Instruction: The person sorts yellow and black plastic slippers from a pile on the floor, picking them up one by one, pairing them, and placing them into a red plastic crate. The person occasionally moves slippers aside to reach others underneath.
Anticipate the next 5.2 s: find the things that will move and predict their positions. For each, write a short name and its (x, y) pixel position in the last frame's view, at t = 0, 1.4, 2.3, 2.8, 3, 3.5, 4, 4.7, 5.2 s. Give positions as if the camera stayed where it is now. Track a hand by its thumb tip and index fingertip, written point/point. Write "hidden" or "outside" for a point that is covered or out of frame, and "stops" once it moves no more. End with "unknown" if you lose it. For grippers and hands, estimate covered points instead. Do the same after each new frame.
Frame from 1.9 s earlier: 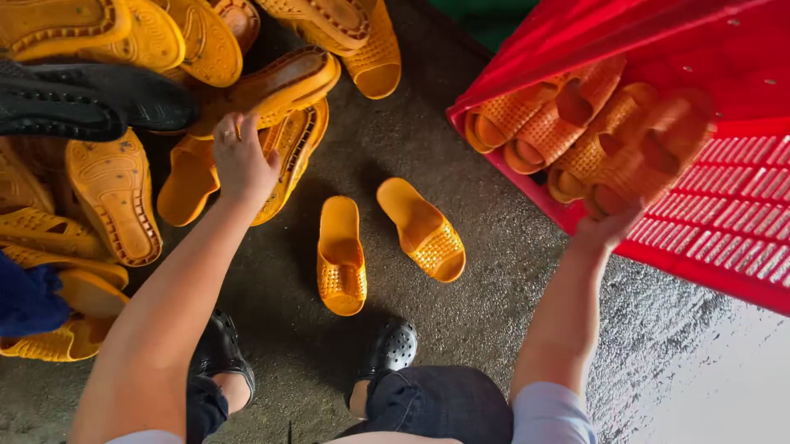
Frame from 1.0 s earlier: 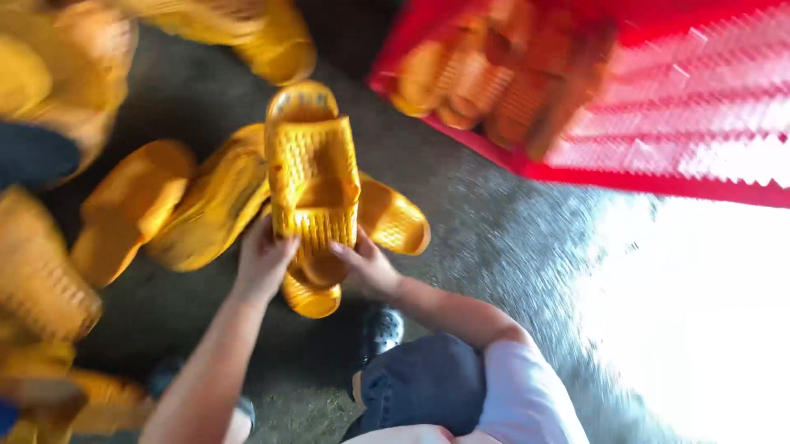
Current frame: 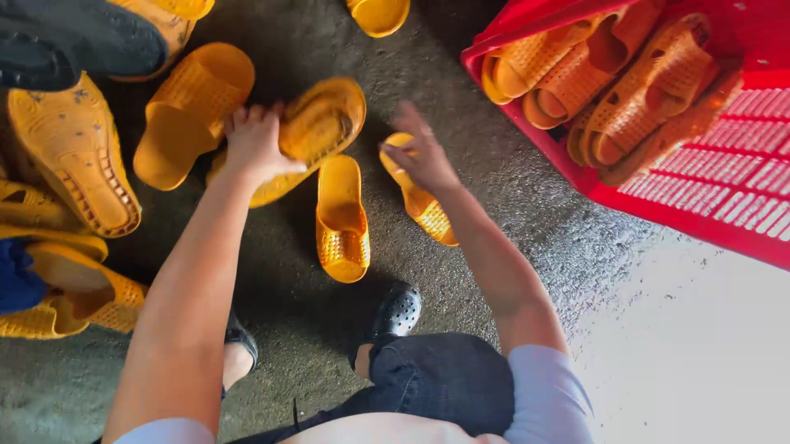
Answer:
yellow slipper pair: (296, 138) (500, 64) (500, 64) (500, 64) (500, 64) (500, 64) (500, 64) (500, 64) hidden
orange woven slipper: (191, 113) (261, 141) (259, 151) stops
yellow slipper pair: outside outside (313, 117) (598, 108) (468, 105) stops
black slipper: (109, 39) (109, 39) (106, 62) (287, 174) (281, 206) (261, 212) (339, 206) (446, 135) outside
black slipper: (37, 59) (37, 59) (37, 59) (37, 59) (37, 59) (81, 184) (283, 152) (435, 67) outside
left hand: (301, 169)/(278, 103) (267, 174)/(246, 159) (61, 59)/(62, 26) (277, 197)/(284, 180) (214, 179)/(198, 160) (39, 219)/outside (268, 186)/(219, 125) (208, 144)/(174, 120) (36, 43)/(56, 77)
right hand: (383, 147)/(405, 103) (351, 56)/outside (427, 171)/(420, 168) (645, 189)/(627, 160) (538, 157)/(525, 147) (333, 216)/(329, 185) (413, 207)/(399, 188) (502, 154)/(506, 135) (491, 48)/(500, 16)

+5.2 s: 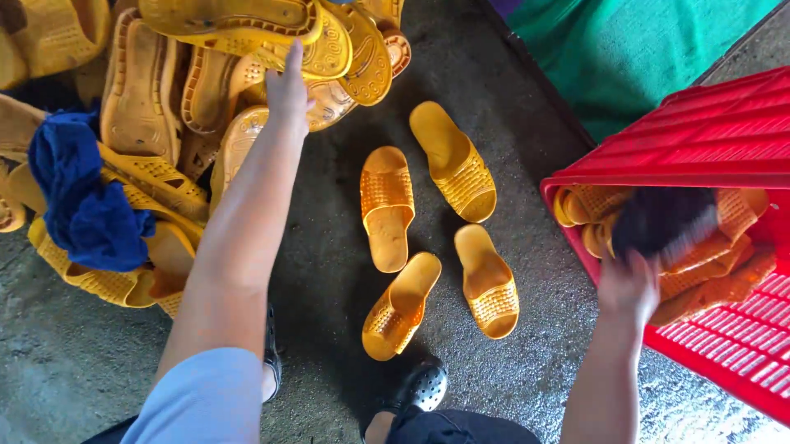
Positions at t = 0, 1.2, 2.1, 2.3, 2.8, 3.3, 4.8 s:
orange woven slipper: (386, 207) (386, 207) (386, 207) (386, 207) (386, 207) (366, 250) (524, 292)
small yellow slipper: (486, 281) (486, 281) (486, 281) (486, 281) (522, 295) (518, 272) (518, 272)
black slipper: (660, 228) (650, 258) stops
black slipper: (669, 216) (650, 258) stops
yellow slipper pair: (235, 21) (493, 239) (778, 418) (733, 363) stops
orange woven slipper: (238, 148) (238, 148) (238, 148) (238, 148) (238, 148) (421, 278) (490, 356)
left hand: (303, 45)/(276, 61) (471, 259)/(465, 225) (417, 241)/(410, 212) (408, 253)/(401, 210) (346, 246)/(325, 198) (371, 293)/(370, 289) (495, 321)/(504, 317)
right hand: (644, 256)/(653, 234) (437, 312)/(471, 257) (699, 430)/(694, 412) (559, 348)/(585, 341) (559, 324)/(572, 314) (466, 335)/(457, 301) (496, 363)/(515, 338)

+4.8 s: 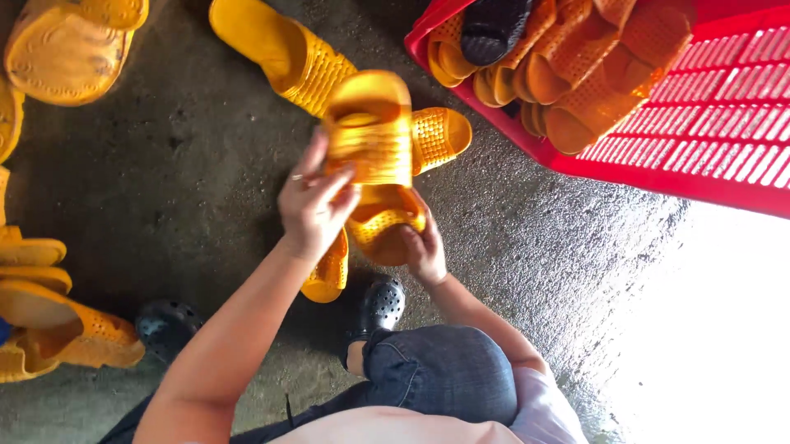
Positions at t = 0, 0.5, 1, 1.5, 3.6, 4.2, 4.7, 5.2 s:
orange woven slipper: (368, 136) (415, 124) (672, 90) (627, 44) hidden hidden hidden hidden
small yellow slipper: (327, 265) (327, 265) (343, 244) (334, 236) hidden hidden hidden hidden
small yellow slipper: (434, 138) (434, 138) (434, 138) (412, 153) hidden hidden hidden hidden
orange woven slipper: (386, 222) (425, 221) (636, 149) (610, 60) hidden hidden hidden hidden
yellow perforated slipper: hidden hidden hidden hidden (160, 254) (160, 254) (160, 254) (144, 260)
left hand: (353, 180)/(349, 168) (396, 177)/(390, 168) (368, 294)/(350, 247) (310, 259)/(319, 242) (11, 282)/outside outside (18, 360)/outside (44, 321)/outside
right hand: (404, 227)/(410, 193) (448, 225)/(450, 197) (657, 164)/(661, 140) (423, 155)/(455, 121) outside (284, 128)/(279, 118) (213, 229)/(209, 219) (138, 339)/(159, 314)

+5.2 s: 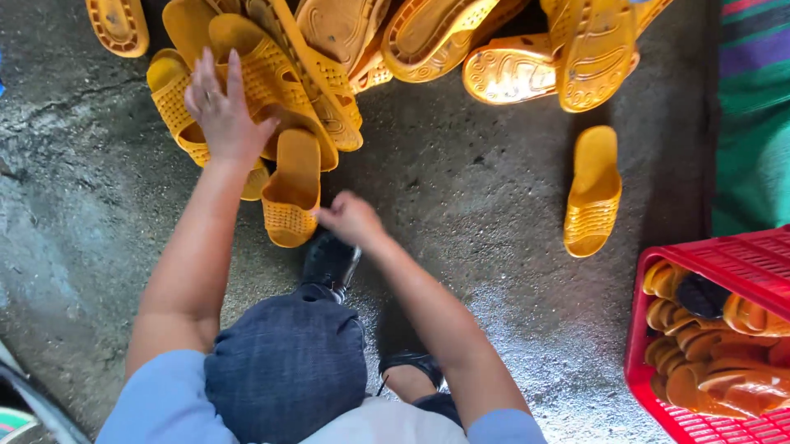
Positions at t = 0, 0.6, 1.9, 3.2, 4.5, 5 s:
yellow perforated slipper: (291, 189) (344, 199) hidden hidden hidden hidden
yellow perforated slipper: (272, 89) (330, 96) hidden hidden hidden hidden
small orange slipper: (525, 70) (525, 70) (525, 70) (464, 169) (499, 185) (499, 185)
yellow woven slipper: hidden hidden hidden (612, 81) (555, 194) (555, 206)
left hand: (277, 121)/(234, 57) (335, 139)/(348, 89) (528, 136)/(565, 87) (460, 118)/(456, 143) (561, 97)/(599, 41) (587, 100)/(633, 44)
right hand: (315, 216)/(336, 211) (369, 196)/(373, 192) outside (599, 155)/(621, 98) (552, 231)/(560, 218) (549, 247)/(559, 235)

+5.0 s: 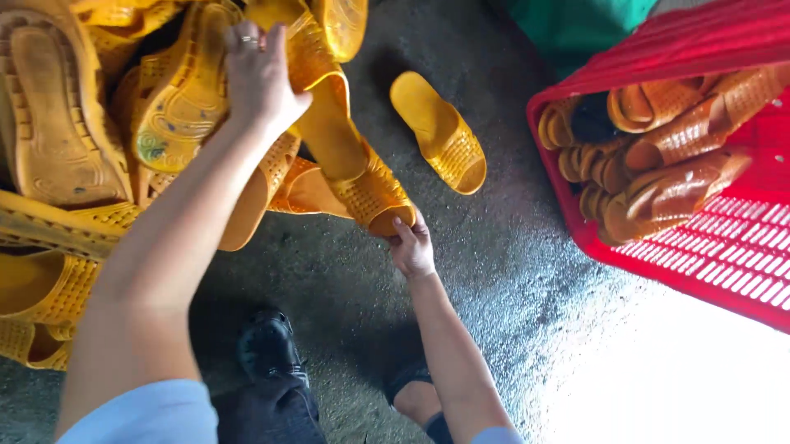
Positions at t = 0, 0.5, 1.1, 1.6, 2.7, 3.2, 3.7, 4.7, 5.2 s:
small orange slipper: (309, 189) (309, 189) (309, 189) (309, 189) (309, 189) (318, 222) stops
yellow woven slipper: (368, 187) (387, 190) (401, 250) (412, 269) (595, 299) stops
yellow woven slipper: (311, 80) (309, 104) (355, 157) (365, 194) (673, 248) stops
orange perforated slipper: (257, 191) (257, 191) (257, 191) (257, 191) (273, 171) (230, 230) stops
orange slipper pair: (52, 105) (52, 105) (52, 105) (52, 105) (52, 105) (52, 105) (52, 105) outside (112, 229)
left hand: (301, 88)/(275, 22) (322, 145)/(287, 91) (352, 196)/(345, 128) (359, 232)/(357, 188) (328, 245)/(330, 202) (332, 310)/(330, 258) (242, 273)/(214, 242) (71, 224)/outside (72, 272)/(108, 229)
right hand: (400, 219)/(403, 200) (399, 225)/(419, 217) (421, 248)/(416, 239) (419, 254)/(411, 252) (661, 221)/(693, 223) (717, 176)/(712, 178) unknown

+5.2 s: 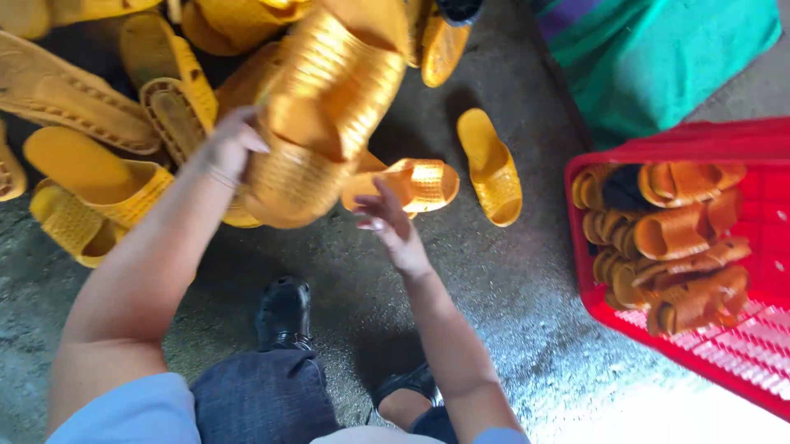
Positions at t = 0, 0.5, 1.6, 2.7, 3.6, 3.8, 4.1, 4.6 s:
yellow woven slipper: (490, 166) (490, 166) (490, 166) (490, 166) (432, 220) (430, 205) (415, 195) (442, 192)
small orange slipper: (405, 186) (400, 176) hidden (385, 272) stops
orange slipper pair: (327, 111) (542, 214) (751, 300) stops
yellow woven slipper: hidden hidden (395, 192) (431, 217) (561, 324) (551, 337) (505, 299) (502, 275)
left hand: (253, 143)/(287, 119) (406, 209)/(416, 174) (337, 202)/(335, 180) (462, 193)/(461, 181) (488, 241)/(496, 209) (471, 240)/(485, 178) (451, 224)/(457, 190) (507, 251)/(528, 230)
right hand: (376, 222)/(377, 182) (482, 249)/(501, 242) (428, 194)/(447, 186) (463, 221)/(467, 208) (602, 369)/(609, 354) (591, 381)/(595, 363) (529, 333)/(535, 318) (507, 303)/(508, 288)

